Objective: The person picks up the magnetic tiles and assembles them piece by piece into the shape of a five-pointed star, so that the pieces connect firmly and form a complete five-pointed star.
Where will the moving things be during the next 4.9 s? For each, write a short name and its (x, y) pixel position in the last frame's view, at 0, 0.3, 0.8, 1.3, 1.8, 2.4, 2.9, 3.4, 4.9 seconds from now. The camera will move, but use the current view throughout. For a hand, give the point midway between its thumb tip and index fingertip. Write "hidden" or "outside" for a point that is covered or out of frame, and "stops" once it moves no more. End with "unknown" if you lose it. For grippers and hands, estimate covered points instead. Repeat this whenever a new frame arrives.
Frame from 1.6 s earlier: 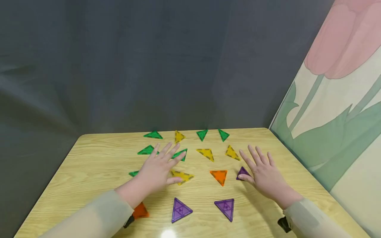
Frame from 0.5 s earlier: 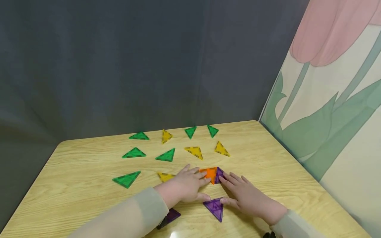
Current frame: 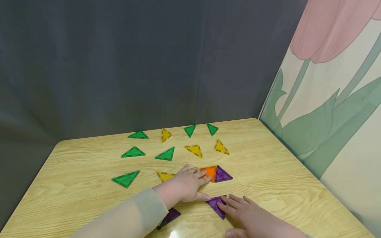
orange triangular magnetic tile: (210, 173) (210, 172) (210, 173) (210, 173) (210, 173) (210, 173) (210, 173) (212, 178) (213, 188)
purple triangular magnetic tile: (218, 206) (240, 190) (237, 171) (228, 171) (229, 170) (228, 170) (228, 170) (225, 169) (212, 167)
purple triangular magnetic tile: (171, 216) (171, 216) (171, 216) (171, 216) (171, 216) (169, 212) (189, 201) (192, 198) (195, 189)
right hand: (225, 218) (244, 203) (241, 179) (234, 178) (234, 179) (220, 183) (221, 184) (226, 186) (219, 179)

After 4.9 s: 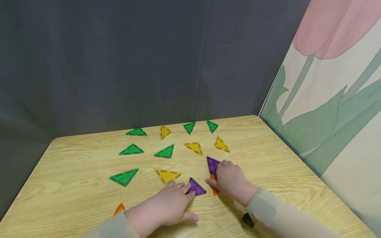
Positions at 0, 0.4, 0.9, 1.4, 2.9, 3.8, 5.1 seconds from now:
orange triangular magnetic tile: (214, 187) (217, 184) (221, 181) (224, 178) (227, 178) (222, 172) (216, 169)
purple triangular magnetic tile: hidden (216, 174) (215, 173) (215, 171) (216, 170) (212, 166) (209, 166)
purple triangular magnetic tile: (213, 165) (207, 169) (204, 173) (203, 174) (205, 172) (203, 169) (197, 170)
purple triangular magnetic tile: (196, 188) (200, 182) (203, 183) (202, 185) hidden (203, 183) hidden
orange triangular magnetic tile: (120, 210) (120, 210) (120, 210) (122, 219) (233, 194) (227, 184) (219, 179)
green triangular magnetic tile: (124, 177) (124, 177) (124, 177) (124, 177) (124, 177) (124, 177) (132, 189)
yellow triangular magnetic tile: (168, 176) (168, 176) (168, 176) (168, 176) (168, 176) (168, 176) (159, 186)
left hand: (202, 206) (208, 200) (211, 201) (134, 221) (231, 202) (200, 183) (138, 202)
right hand: (219, 177) (217, 172) (214, 173) (225, 175) (239, 178) (233, 168) (173, 193)

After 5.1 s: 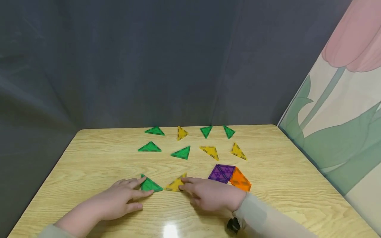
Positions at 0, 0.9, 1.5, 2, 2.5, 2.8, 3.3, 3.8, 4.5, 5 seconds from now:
green triangular magnetic tile: (149, 185) (158, 181) stops
yellow triangular magnetic tile: (177, 184) (168, 180) stops
green triangular magnetic tile: (150, 147) (150, 147) (150, 147) (150, 147) (155, 147) (159, 150) stops
green triangular magnetic tile: (183, 153) (183, 153) (183, 153) (183, 153) (174, 154) (165, 154) stops
green triangular magnetic tile: (155, 132) (155, 132) (155, 132) (155, 132) (155, 132) (155, 132) (155, 132) (157, 131) (164, 135) (166, 135)
yellow triangular magnetic tile: (182, 133) (182, 133) (182, 133) (182, 133) (182, 133) (182, 133) (182, 133) (180, 134) (171, 135) (171, 135)
left hand: (154, 199) (157, 193) (157, 193) (153, 171) (156, 149) (161, 151) (153, 140) (156, 135) (168, 140) (170, 135)
right hand: (188, 193) (176, 182) (175, 180) (182, 163) (185, 161) (174, 161) (179, 147) (189, 139) (180, 142) (189, 133)

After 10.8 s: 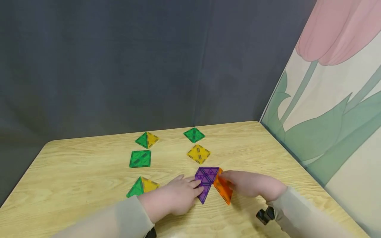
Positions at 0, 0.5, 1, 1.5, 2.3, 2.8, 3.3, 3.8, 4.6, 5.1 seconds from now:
orange triangular magnetic tile: (220, 178) (204, 201) (204, 203) (204, 203) (204, 203) (206, 198) (207, 199) (207, 205) (207, 201) (207, 200)
purple triangular magnetic tile: (211, 173) (193, 196) (190, 199) (190, 199) (190, 199) (193, 194) (193, 195) (195, 198) (194, 193) (194, 193)
purple triangular magnetic tile: (202, 177) (182, 201) (179, 205) (179, 205) (179, 205) (182, 201) (183, 202) (184, 206) (183, 203) (183, 202)
purple triangular magnetic tile: (203, 192) (184, 223) (179, 226) (179, 226) (179, 226) (184, 222) (184, 222) (186, 227) (184, 225) (185, 222)
orange triangular magnetic tile: (226, 192) (209, 219) (208, 223) (208, 223) (208, 223) (210, 217) (210, 218) (210, 224) (210, 222) (206, 220)
left hand: (207, 192) (186, 229) (165, 214) (165, 212) (163, 210) (167, 207) (178, 205) stops
right hand: (227, 179) (213, 211) (230, 204) (230, 205) (228, 205) (224, 198) (221, 198) (218, 204) stops

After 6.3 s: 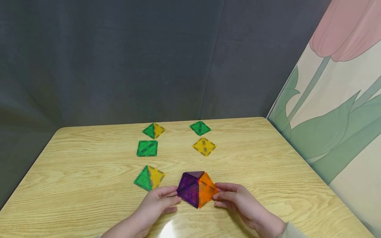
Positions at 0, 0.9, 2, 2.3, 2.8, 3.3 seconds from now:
purple triangular magnetic tile: (187, 181) (180, 190) (180, 190) (180, 190) hidden hidden
orange triangular magnetic tile: (206, 194) (200, 205) (200, 205) (200, 205) hidden hidden
green triangular magnetic tile: (144, 178) (144, 178) (142, 183) (142, 183) (139, 183) (137, 189)
yellow triangular magnetic tile: (156, 177) (156, 177) (154, 181) (155, 181) (151, 183) (150, 187)
left hand: (182, 193) (135, 171) (139, 180) (139, 178) (138, 181) (148, 180)
right hand: (221, 189) (173, 169) (171, 172) (173, 173) (169, 175) (166, 177)

